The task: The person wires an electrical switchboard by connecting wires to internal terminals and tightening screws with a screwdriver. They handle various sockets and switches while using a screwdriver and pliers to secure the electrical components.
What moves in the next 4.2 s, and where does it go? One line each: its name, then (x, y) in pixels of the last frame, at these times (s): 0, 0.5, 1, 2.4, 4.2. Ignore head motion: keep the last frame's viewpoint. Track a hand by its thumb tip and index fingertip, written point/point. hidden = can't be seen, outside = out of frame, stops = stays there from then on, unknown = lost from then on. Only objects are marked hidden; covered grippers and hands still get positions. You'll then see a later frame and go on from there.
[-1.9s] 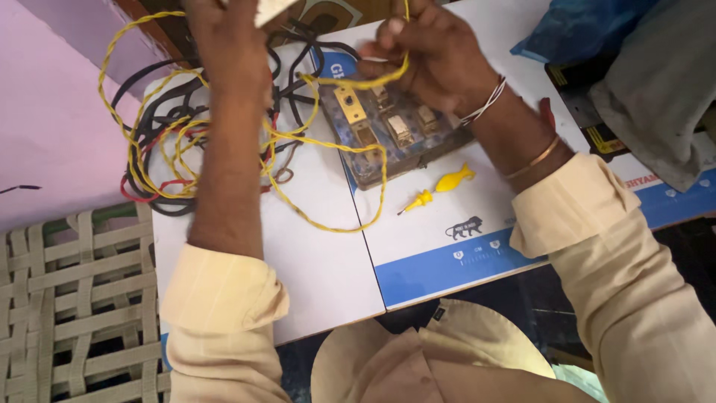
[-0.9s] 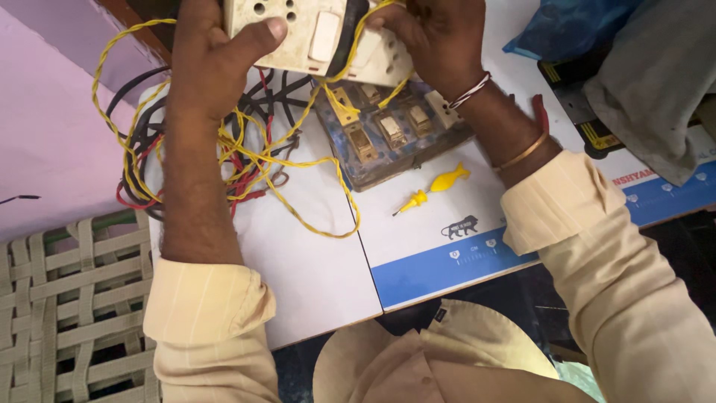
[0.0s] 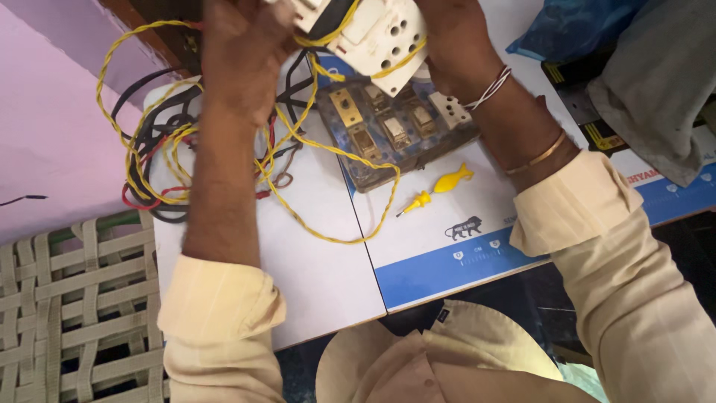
white switchboard box: (347, 22) (352, 33) (357, 45) (315, 36) (351, 20)
left hand: (287, 16)/outside (326, 82)/outside (337, 91)/(370, 24) (323, 68)/outside (310, 41)/outside

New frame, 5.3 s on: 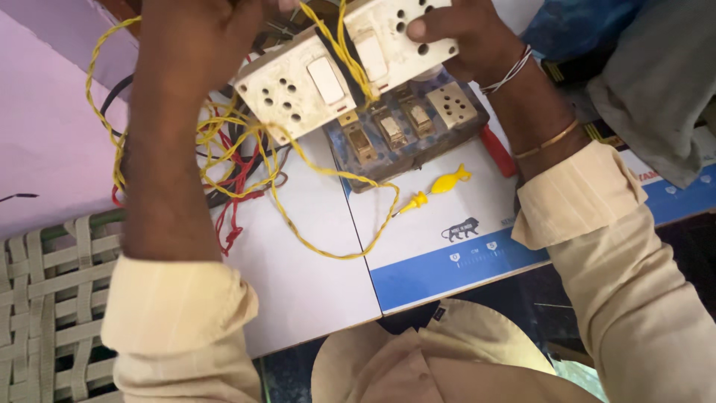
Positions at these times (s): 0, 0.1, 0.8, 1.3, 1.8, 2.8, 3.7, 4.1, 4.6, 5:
white switchboard box: (347, 65) (351, 67) (331, 22) (324, 29) (336, 38) (335, 94) (331, 61) (327, 67) (320, 72) (340, 36)
yellow twisted wire: (268, 151) (272, 155) (288, 176) (302, 189) (295, 190) (290, 199) (292, 203) (294, 202) (292, 205) (289, 208)
right hand: (422, 34)/(401, 17) (429, 31)/(396, 20) (423, 5)/outside (419, 7)/(378, 4) (431, 8)/outside (435, 34)/(368, 37) (428, 18)/(371, 19) (423, 19)/(381, 19) (416, 26)/(367, 25) (436, 4)/(378, 6)

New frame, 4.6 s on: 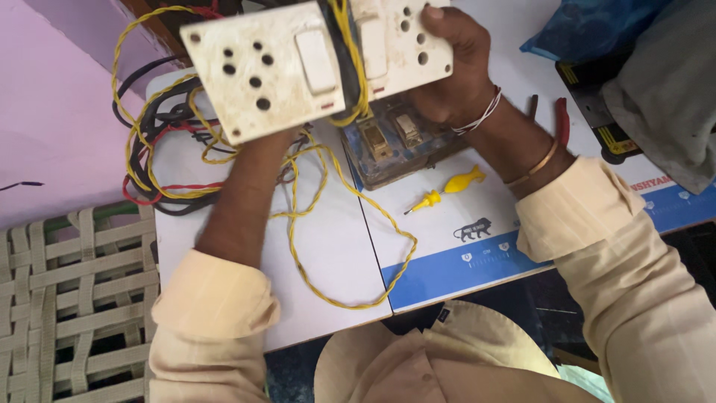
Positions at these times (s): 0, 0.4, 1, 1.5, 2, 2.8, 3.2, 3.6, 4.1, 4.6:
white switchboard box: (330, 62) (352, 25) (340, 28) (344, 24) (341, 25) (352, 12) (358, 8) (437, 2) (408, 5) (350, 22)
yellow twisted wire: (296, 199) (295, 203) (300, 208) (301, 207) (299, 206) (305, 200) (311, 190) (311, 161) stops
left hand: (311, 66)/(298, 29) (356, 91)/(348, 55) (354, 72)/(353, 61) (363, 70)/(363, 56) (357, 69)/(358, 51) (370, 89)/(350, 72) (340, 103)/(344, 82) (301, 108)/(319, 68) (323, 102)/(316, 86) (331, 96)/(329, 71)
right hand: (433, 16)/(382, 13) outside outside outside (411, 31)/outside outside outside outside outside (405, 9)/outside

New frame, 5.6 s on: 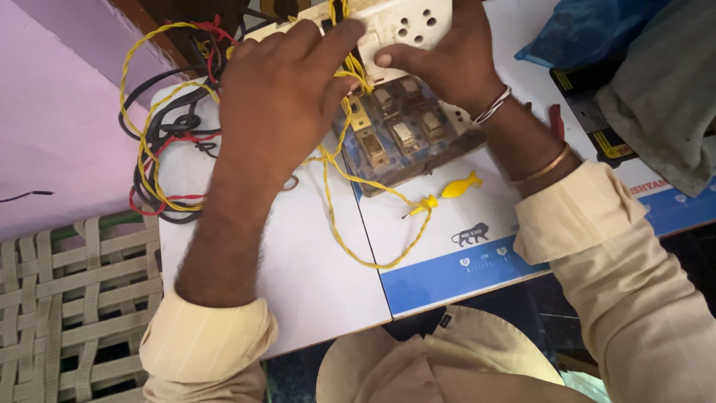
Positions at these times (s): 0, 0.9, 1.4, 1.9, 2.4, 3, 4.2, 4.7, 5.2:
white switchboard box: (358, 45) (352, 82) (344, 80) (355, 42) (361, 28) (377, 17) (368, 39) (372, 37) (459, 9)
yellow twisted wire: (327, 157) (325, 169) (331, 172) (332, 168) (344, 167) (320, 151) (298, 143) (294, 133) (269, 147)
left hand: (354, 86)/(348, 42) (357, 111)/(322, 42) (358, 103)/(320, 41) (363, 85)/outside (344, 87)/outside (295, 60)/(309, 23) (300, 107)/(293, 44) (273, 54)/(276, 43) (217, 71)/(208, 66)
right hand: (380, 60)/(408, 7) (378, 97)/(403, 20) (366, 110)/(389, 19) (375, 74)/outside (397, 34)/outside (422, 3)/outside (445, 24)/outside (459, 7)/(440, 3) outside

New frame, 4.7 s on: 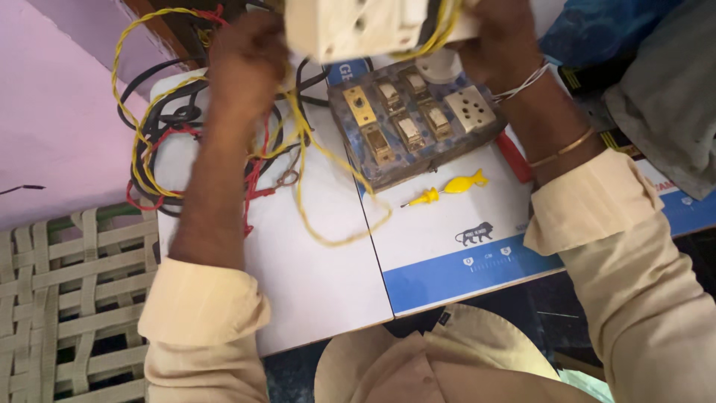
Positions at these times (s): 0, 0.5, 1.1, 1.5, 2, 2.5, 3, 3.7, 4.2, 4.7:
white switchboard box: (380, 25) outside (382, 30) (402, 18) (374, 22) (361, 39) (333, 73) (357, 17) stops
yellow twisted wire: (298, 123) (272, 137) (280, 135) (288, 134) (297, 136) (300, 134) (298, 155) (308, 125) (315, 120) (329, 131)
left hand: (279, 41)/(282, 30) (220, 57)/(212, 52) (275, 35)/outside (213, 2)/(221, 12) (284, 73)/(290, 28) (309, 78)/(308, 55) (274, 43)/(277, 22) (301, 37)/(348, 53) (301, 6)/(344, 27) (373, 71)/(338, 63)
right hand: outside outside outside outside outside (435, 12)/(422, 1) (410, 9)/outside outside outside outside

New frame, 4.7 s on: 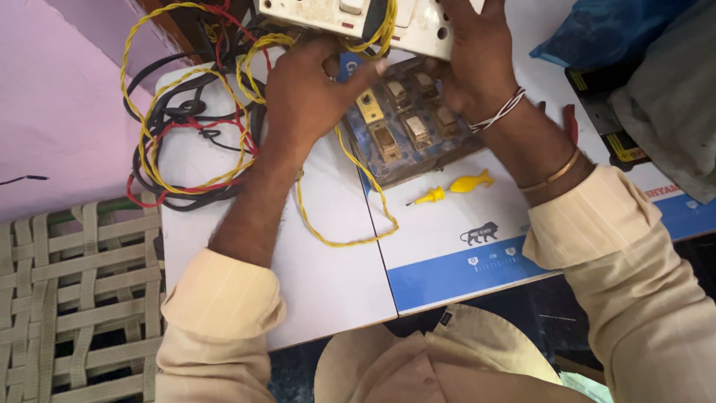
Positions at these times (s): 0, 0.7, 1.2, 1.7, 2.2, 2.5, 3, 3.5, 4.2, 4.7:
white switchboard box: (360, 19) (360, 18) (362, 15) (358, 15) (339, 80) (343, 75) (351, 52) (348, 40) stops
yellow twisted wire: (336, 132) (342, 136) (340, 134) (315, 120) (306, 158) (306, 156) (312, 128) (319, 125) (323, 136) (321, 135)
left hand: (380, 73)/(345, 65) (359, 59)/(342, 62) (359, 55)/(337, 52) (312, 61)/(324, 52) (305, 52)/(321, 45) (320, 51)/(330, 34) (268, 58)/(299, 39) (338, 101)/(336, 69) (365, 96)/(353, 55) (370, 93)/(358, 62)
right hand: outside outside outside outside (411, 16)/outside (418, 12)/outside outside outside (413, 4)/outside (375, 87)/outside

